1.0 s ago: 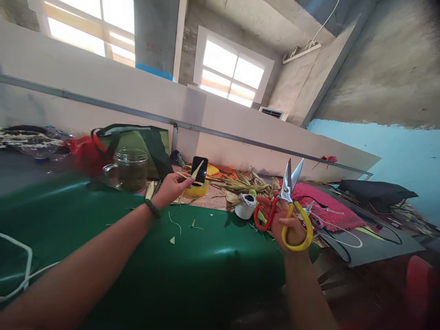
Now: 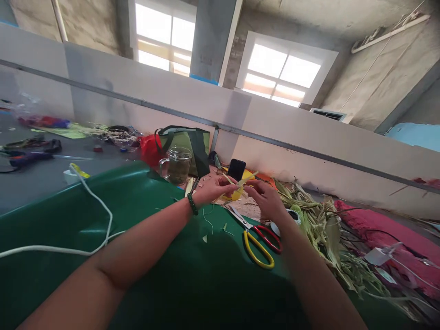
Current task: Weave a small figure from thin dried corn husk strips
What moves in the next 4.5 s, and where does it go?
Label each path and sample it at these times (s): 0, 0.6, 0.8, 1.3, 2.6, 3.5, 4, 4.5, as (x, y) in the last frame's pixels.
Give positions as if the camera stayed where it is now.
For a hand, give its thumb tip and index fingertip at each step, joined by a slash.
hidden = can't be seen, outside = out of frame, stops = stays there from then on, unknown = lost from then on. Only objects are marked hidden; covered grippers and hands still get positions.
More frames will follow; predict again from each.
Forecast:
small corn husk strip figure: (238, 185) (237, 197) (243, 205) (240, 204) (240, 204) (235, 186) (234, 185) (231, 181)
left hand: (242, 188)/(238, 188) (242, 207)/(238, 210) (246, 212)/(239, 215) (249, 203)/(244, 211) (244, 206)/(240, 211) (242, 184)/(242, 188) (243, 185)/(240, 189) (239, 185)/(236, 186)

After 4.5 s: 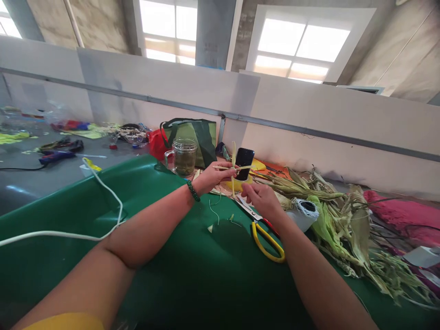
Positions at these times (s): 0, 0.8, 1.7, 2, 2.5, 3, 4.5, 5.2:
small corn husk strip figure: (234, 169) (238, 176) (237, 187) (237, 189) (239, 173) (238, 173) (239, 184) (241, 177)
left hand: (242, 172)/(240, 174) (243, 169)/(243, 179) (247, 184)/(245, 196) (249, 194)/(241, 199) (247, 176)/(245, 174) (235, 156)/(244, 174) (242, 187)/(236, 194) (239, 178)/(239, 183)
right hand: (240, 183)/(244, 198) (247, 180)/(252, 194) (250, 176)/(249, 185) (257, 174)/(255, 179) (233, 187)/(239, 201) (242, 187)/(247, 201) (260, 169)/(257, 180) (242, 183)/(244, 184)

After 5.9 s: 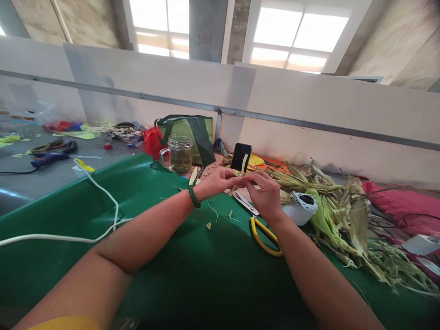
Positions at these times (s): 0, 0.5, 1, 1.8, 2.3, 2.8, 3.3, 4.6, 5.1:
left hand: (248, 180)/(243, 186) (250, 178)/(244, 186) (248, 178)/(242, 187) (247, 178)/(241, 185) (247, 182)/(246, 181) (249, 186)/(249, 182) (244, 179)/(244, 176) (245, 180)/(240, 188) (250, 182)/(241, 186)
right hand: (245, 178)/(239, 181) (241, 178)/(240, 181) (239, 180)/(241, 182) (235, 184)/(231, 188) (236, 180)/(235, 184) (242, 175)/(247, 182) (238, 181)/(238, 187) (240, 181)/(243, 184) (244, 178)/(241, 181)

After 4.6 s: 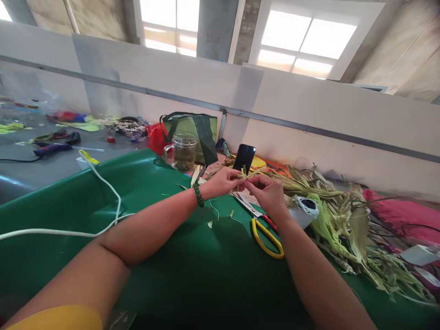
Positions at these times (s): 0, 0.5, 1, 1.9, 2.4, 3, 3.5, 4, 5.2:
small corn husk strip figure: (244, 177) (246, 178) (247, 176) (244, 180) (242, 182) (243, 193) (249, 190) (251, 190) (242, 189)
left hand: (250, 181)/(243, 188) (255, 183)/(244, 187) (255, 181)/(242, 180) (243, 187)/(237, 184) (242, 190)/(240, 189) (243, 199)/(241, 199) (255, 201)/(244, 202) (260, 204)/(242, 199) (252, 201)/(243, 204)
right hand: (244, 181)/(246, 185) (249, 179)/(246, 181) (249, 180)/(250, 185) (247, 181)/(248, 185) (244, 184)/(244, 182) (248, 187)/(247, 191) (260, 172)/(258, 179) (258, 170)/(261, 182) (246, 182)/(246, 189)

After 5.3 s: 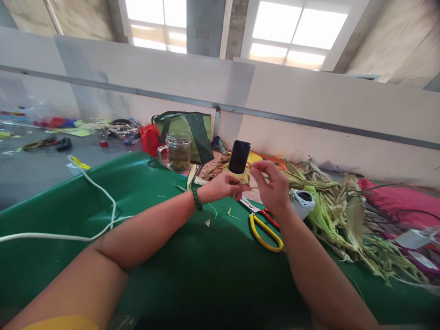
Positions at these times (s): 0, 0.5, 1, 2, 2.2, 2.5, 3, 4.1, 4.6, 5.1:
small corn husk strip figure: (246, 187) (242, 176) (233, 166) (236, 167) (239, 183) (243, 189) (243, 185) (233, 166) (239, 168) (237, 169)
left hand: (253, 191)/(244, 195) (249, 185)/(244, 186) (243, 171)/(241, 166) (241, 171)/(240, 169) (247, 188)/(248, 188) (247, 196)/(246, 198) (247, 190)/(247, 184) (243, 167)/(242, 165) (247, 173)/(247, 167) (243, 173)/(244, 168)
right hand: (250, 171)/(249, 175) (247, 176)/(253, 189) (232, 180)/(232, 192) (245, 174)/(248, 186) (243, 176)/(246, 177) (241, 175)/(247, 183) (246, 174)/(250, 173) (227, 181)/(230, 195) (231, 179)/(230, 186) (238, 175)/(240, 180)

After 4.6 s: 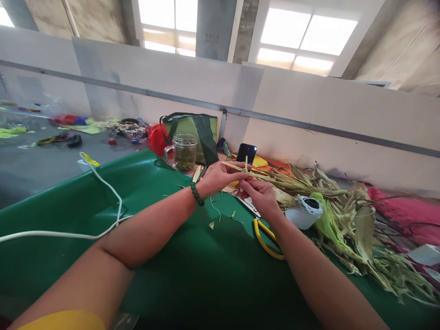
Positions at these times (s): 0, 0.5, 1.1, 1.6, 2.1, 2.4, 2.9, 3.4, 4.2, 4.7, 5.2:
small corn husk strip figure: (245, 171) (243, 171) (242, 173) (242, 175) (241, 180) (238, 182) (240, 185) (241, 186) (243, 191) (263, 166) (249, 170)
left hand: (254, 176)/(253, 170) (249, 175)/(250, 170) (248, 177)/(245, 180) (249, 174)/(247, 180) (248, 185)/(246, 185) (248, 192)/(244, 194) (249, 189)/(243, 193) (250, 195)/(238, 195) (251, 197)/(248, 199) (252, 175)/(254, 165) (248, 169)/(248, 175)
right hand: (238, 181)/(236, 188) (245, 177)/(245, 183) (244, 181)/(246, 193) (250, 179)/(245, 194) (252, 175)/(249, 189) (248, 178)/(254, 192) (249, 177)/(254, 191) (249, 182)/(256, 194) (246, 183)/(256, 199) (276, 164)/(265, 173) (257, 175)/(254, 180)

